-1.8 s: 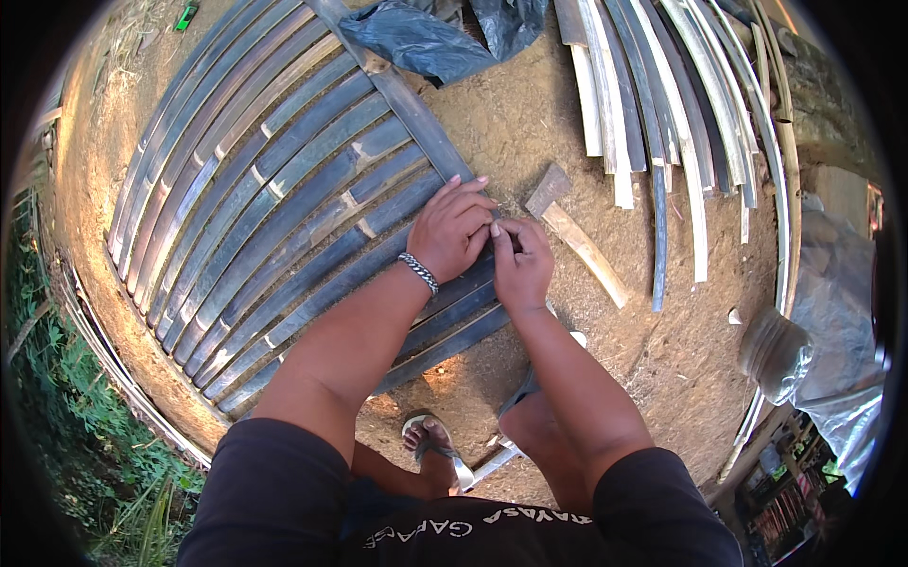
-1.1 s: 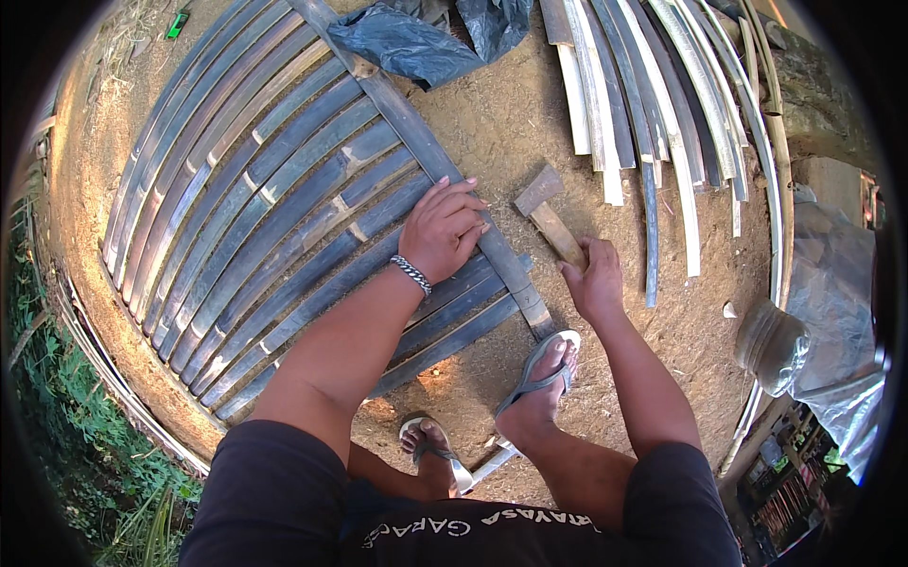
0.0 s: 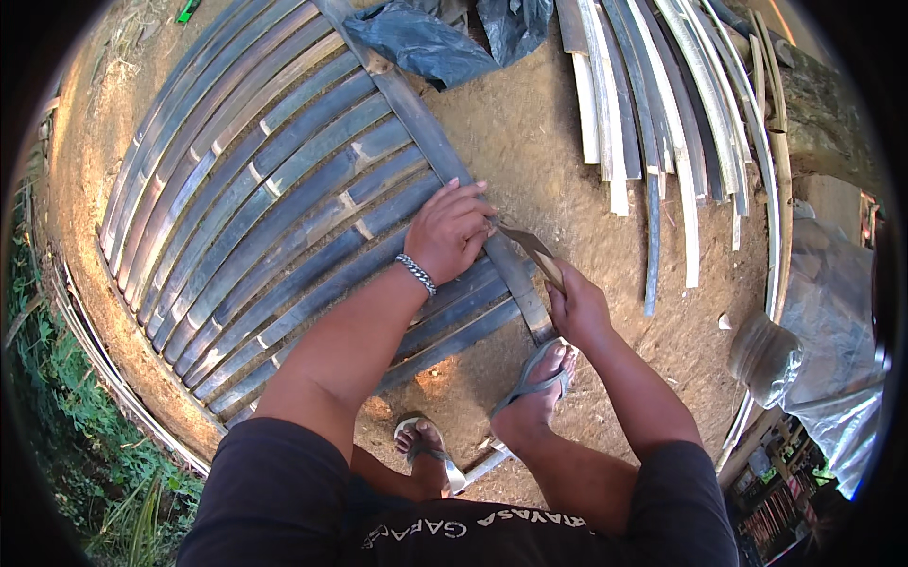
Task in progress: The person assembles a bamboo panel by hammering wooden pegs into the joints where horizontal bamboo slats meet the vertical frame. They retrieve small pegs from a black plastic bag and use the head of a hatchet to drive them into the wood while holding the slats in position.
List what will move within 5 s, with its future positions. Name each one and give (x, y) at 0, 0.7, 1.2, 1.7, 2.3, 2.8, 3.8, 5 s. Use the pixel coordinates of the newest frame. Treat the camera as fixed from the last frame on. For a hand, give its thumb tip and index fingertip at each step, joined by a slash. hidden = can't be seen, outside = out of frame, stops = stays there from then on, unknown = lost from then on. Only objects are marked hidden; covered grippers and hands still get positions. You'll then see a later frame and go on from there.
wooden-handled hatchet: (539, 258) (544, 259) (590, 265) (533, 259) (604, 303) (537, 253) (561, 234) (560, 237)
left hand: (486, 229)/(482, 231) (496, 246)/(484, 190) (497, 248)/(486, 190) (489, 249)/(487, 188) (478, 244)/(485, 186) (475, 244)/(485, 185) (472, 243)/(479, 178) (481, 254)/(485, 192)
right hand: (549, 288)/(550, 261) (551, 287)/(550, 262) (562, 281)/(565, 257) (551, 286)/(552, 265) (556, 285)/(558, 262) (559, 281)/(560, 266) (560, 274)/(571, 255) (496, 43)/(491, 36)

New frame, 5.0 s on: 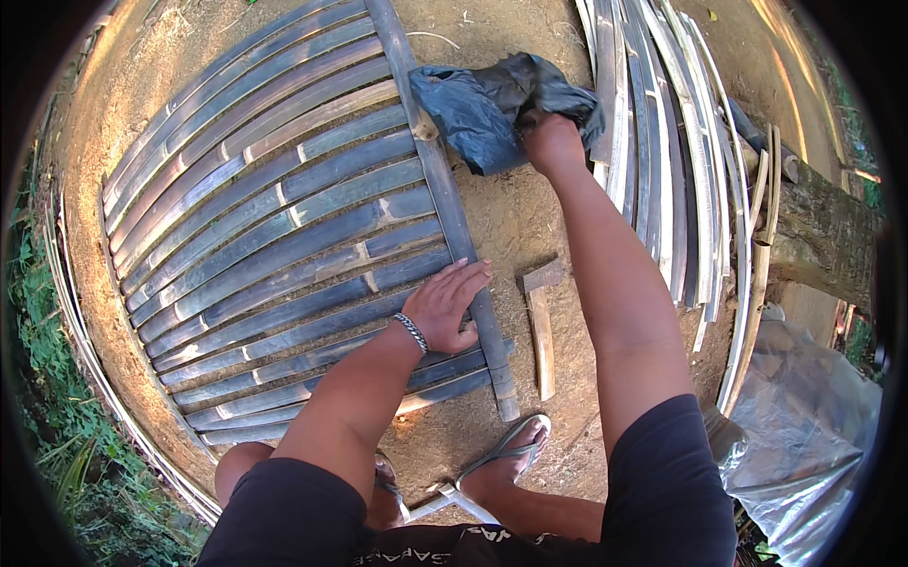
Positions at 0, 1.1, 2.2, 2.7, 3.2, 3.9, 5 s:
small stool with crossed metal legs: (445, 496) (445, 496) (445, 496) (438, 513) (450, 525) stops
left hand: (468, 324)/(486, 273) (462, 297)/(483, 257) (464, 300)/(481, 257) (468, 301)/(485, 262) (466, 298)/(483, 260) (453, 346)/(441, 323) (454, 329)/(442, 310)
right hand: (529, 130)/(526, 121) (652, 337)/(647, 331) (512, 439)/(504, 426) (450, 512)/(448, 501) (451, 504)/(445, 497) (495, 368)/(510, 360) (489, 362)/(505, 357)

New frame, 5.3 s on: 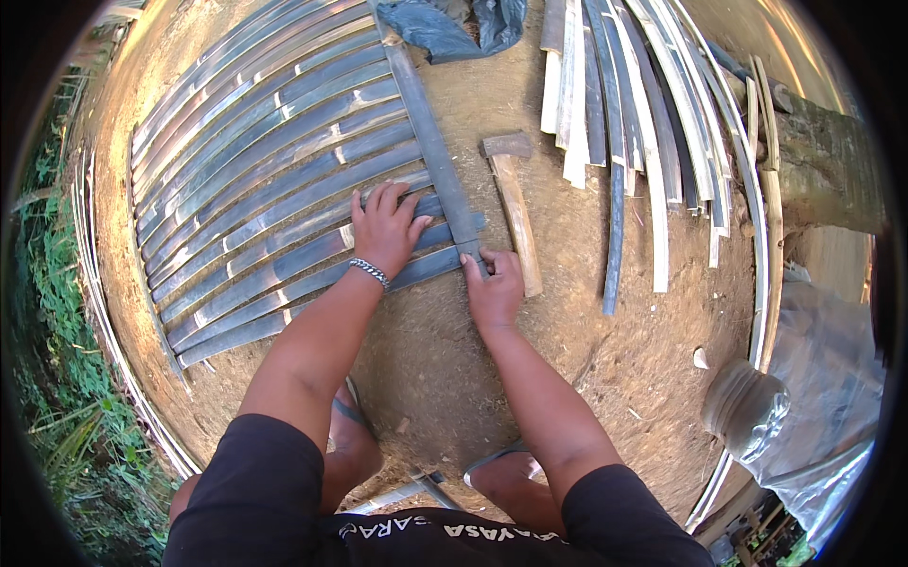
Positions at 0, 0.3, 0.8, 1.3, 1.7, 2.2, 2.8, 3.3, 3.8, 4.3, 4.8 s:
small thin peg: hidden hidden hidden hidden hidden hidden hidden hidden (473, 220) (461, 192) (461, 193)
right hand: (464, 259)/(482, 255) (463, 260)/(480, 256) (462, 260)/(479, 256) (461, 261)/(477, 255) (461, 260)/(478, 255) (462, 261)/(477, 256) (463, 261)/(479, 256) (475, 261)/(485, 254) (474, 221)/(473, 213) (460, 196)/(465, 182) (464, 196)/(467, 178)

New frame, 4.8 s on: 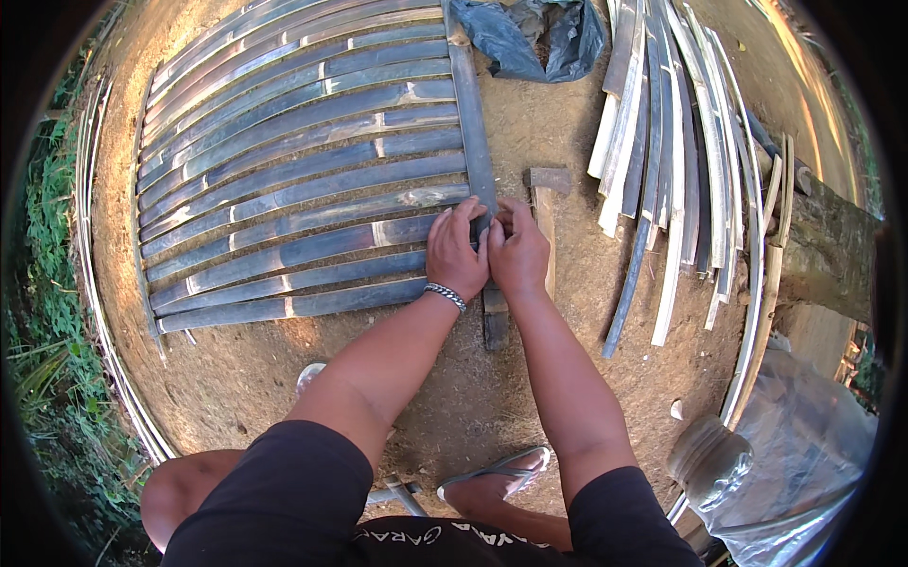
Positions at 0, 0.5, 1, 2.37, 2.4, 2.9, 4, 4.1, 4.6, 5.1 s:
wooden-handled hatchet: (548, 230) (548, 230) (548, 230) (536, 260) (531, 263) (531, 258) (521, 263) (538, 263) (548, 293) (521, 250)
left hand: (484, 232)/(473, 196) (484, 231)/(479, 207) (481, 224)/(479, 215) (486, 224)/(483, 221) (486, 225)/(483, 221) (482, 232)/(471, 204) (464, 235)/(460, 195) stops
right hand: (496, 219)/(503, 202) (495, 219)/(498, 203) (494, 219)/(492, 215) (534, 313)/(547, 277) (534, 314)/(545, 279) (533, 317)/(545, 283) (524, 319)/(537, 293) (528, 317)/(541, 290) (528, 319)/(540, 298) (526, 309)/(538, 297)

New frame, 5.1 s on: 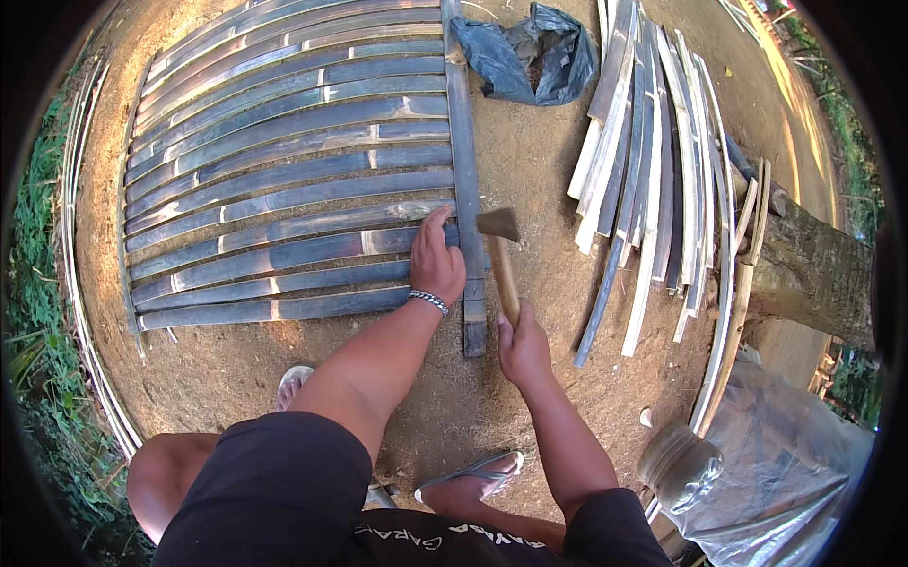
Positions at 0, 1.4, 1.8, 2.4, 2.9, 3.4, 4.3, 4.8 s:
wooden-handled hatchet: (502, 266) (543, 287) stops
left hand: (444, 251)/(446, 212) (422, 256)/(415, 230) (428, 259)/(418, 230) (430, 262)/(420, 231) (426, 264)/(423, 233) (429, 271)/(430, 240) (435, 279)/(428, 261) (433, 281)/(428, 261)
right hand: (504, 322)/(515, 310) (510, 223)/(526, 203) (537, 83)/(534, 75) (545, 68)/(543, 69) (549, 90)/(549, 89) (474, 282)/(485, 258) (463, 283)/(481, 255) (468, 284)/(483, 266)

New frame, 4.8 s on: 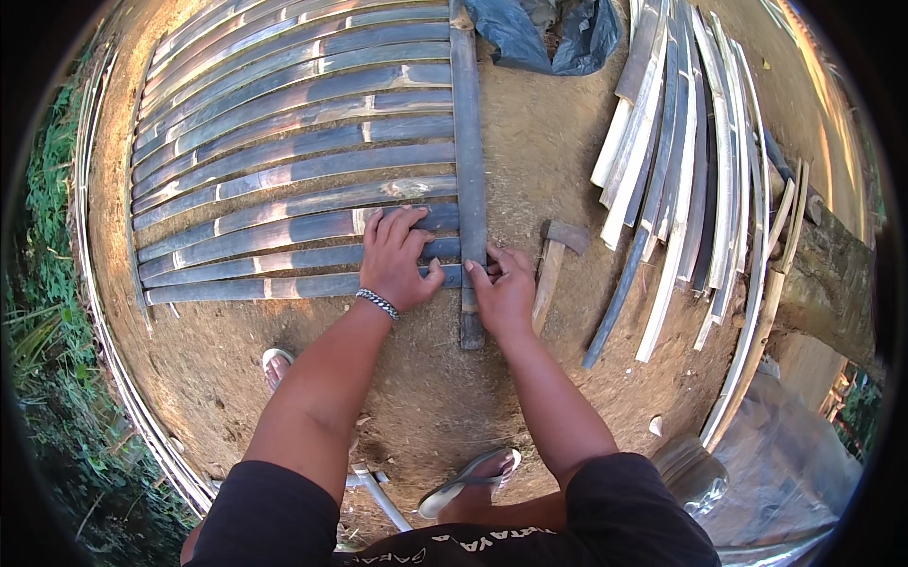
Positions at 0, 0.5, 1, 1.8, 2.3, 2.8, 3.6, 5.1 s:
left hand: (432, 262)/(427, 240) (434, 264)/(429, 240) (436, 265)/(429, 243) (436, 252)/(430, 212) (443, 260)/(432, 240) (450, 258)/(435, 231) (469, 293)/(465, 230) (476, 294)/(477, 232)
right hand: (471, 267)/(489, 248) (469, 266)/(485, 251) (473, 267)/(486, 256) (467, 263)/(488, 257) (465, 263)/(486, 254) (468, 263)/(489, 252) (518, 155)/(535, 154) (575, 46)/(580, 45)

